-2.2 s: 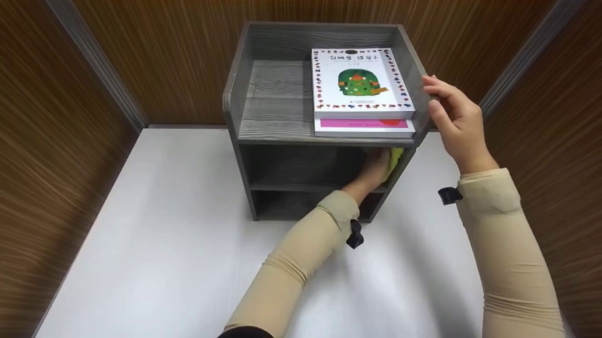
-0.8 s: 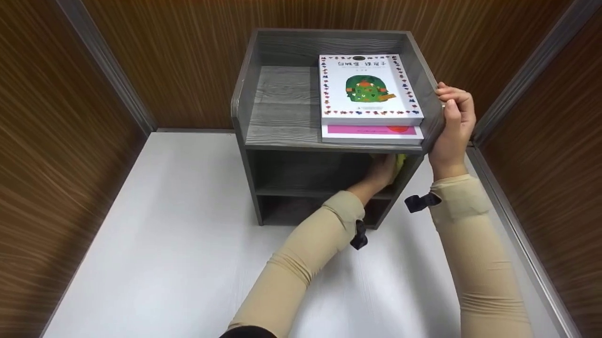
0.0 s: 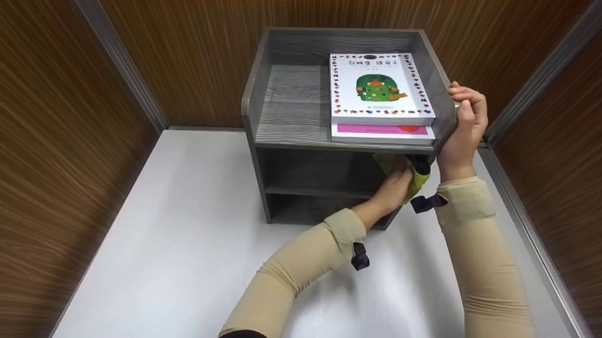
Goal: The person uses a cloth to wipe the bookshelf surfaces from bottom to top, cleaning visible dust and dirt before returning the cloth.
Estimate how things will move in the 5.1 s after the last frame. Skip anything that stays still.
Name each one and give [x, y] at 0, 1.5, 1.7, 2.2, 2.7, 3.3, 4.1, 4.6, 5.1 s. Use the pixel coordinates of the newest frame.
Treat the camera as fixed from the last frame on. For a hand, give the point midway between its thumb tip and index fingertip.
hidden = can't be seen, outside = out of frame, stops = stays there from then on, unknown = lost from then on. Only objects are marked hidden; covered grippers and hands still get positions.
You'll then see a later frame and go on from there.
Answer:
yellow-green cloth with black trim: [413, 178] [413, 169] [412, 174] [414, 176] [413, 167] [411, 163] [409, 179] [411, 172] [408, 167]

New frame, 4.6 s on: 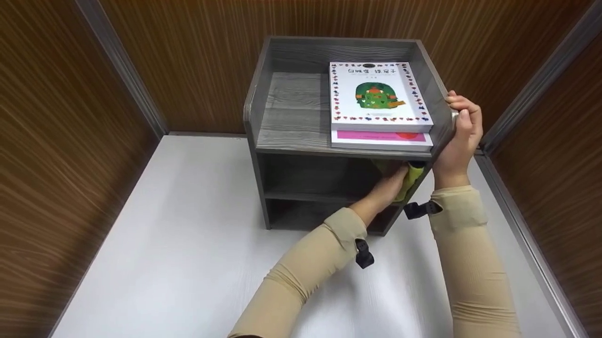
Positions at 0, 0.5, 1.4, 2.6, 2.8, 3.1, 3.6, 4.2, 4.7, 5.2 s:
left hand: [413, 169] [409, 153] [411, 159] [409, 161] [409, 160] [412, 161] [408, 159] [411, 161] [414, 168] [413, 159]

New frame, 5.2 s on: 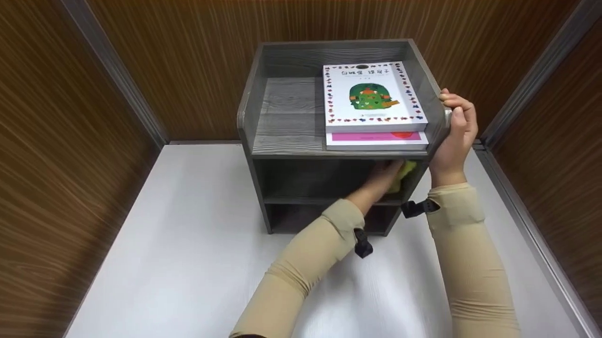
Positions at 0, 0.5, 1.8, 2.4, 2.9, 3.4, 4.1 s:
yellow-green cloth with black trim: [403, 173] [400, 173] [400, 193] [335, 182] [328, 183] [328, 183] [298, 172]
left hand: [411, 158] [406, 150] [404, 171] [362, 179] [303, 140] [252, 100] [253, 105]
right hand: [456, 104] [455, 105] [453, 105] [454, 105] [453, 105] [339, 177] [304, 165]

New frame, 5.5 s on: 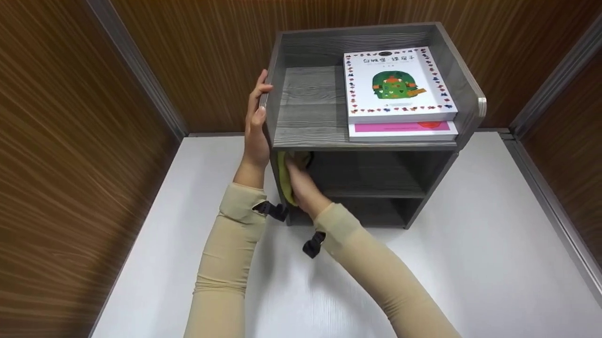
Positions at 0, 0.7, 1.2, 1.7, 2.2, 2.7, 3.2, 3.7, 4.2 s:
right hand: [291, 153] [300, 135] unknown

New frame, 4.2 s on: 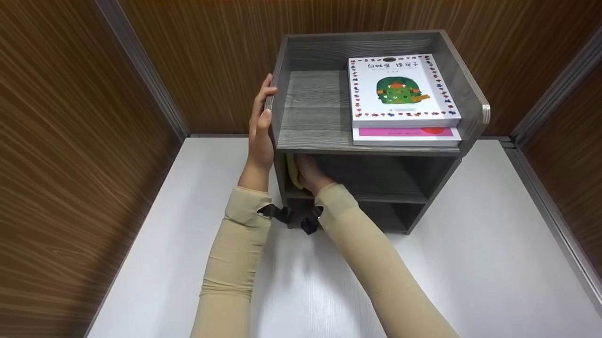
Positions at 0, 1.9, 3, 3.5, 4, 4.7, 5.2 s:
yellow-green cloth with black trim: [293, 170] hidden [287, 175] [290, 175] [293, 170] [287, 181] [290, 174]

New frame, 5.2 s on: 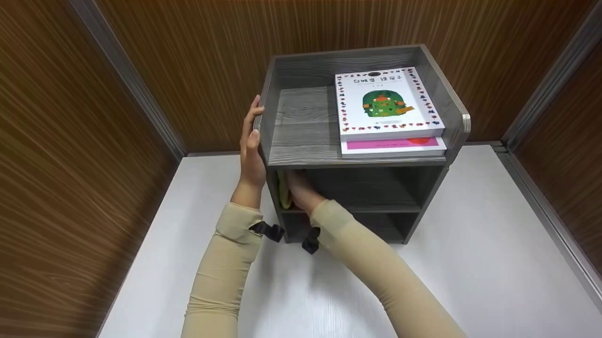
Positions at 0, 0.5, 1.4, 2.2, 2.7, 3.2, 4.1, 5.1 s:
yellow-green cloth with black trim: [284, 189] [287, 184] [299, 208] [295, 133] [301, 132] [303, 124] [304, 98] [302, 122]
left hand: [267, 118] [267, 117] [266, 118] [266, 118] [309, 155] [333, 150] [331, 118] [328, 150]
right hand: [290, 158] [288, 155] [302, 188] [304, 146] [459, 102] [458, 112] stops

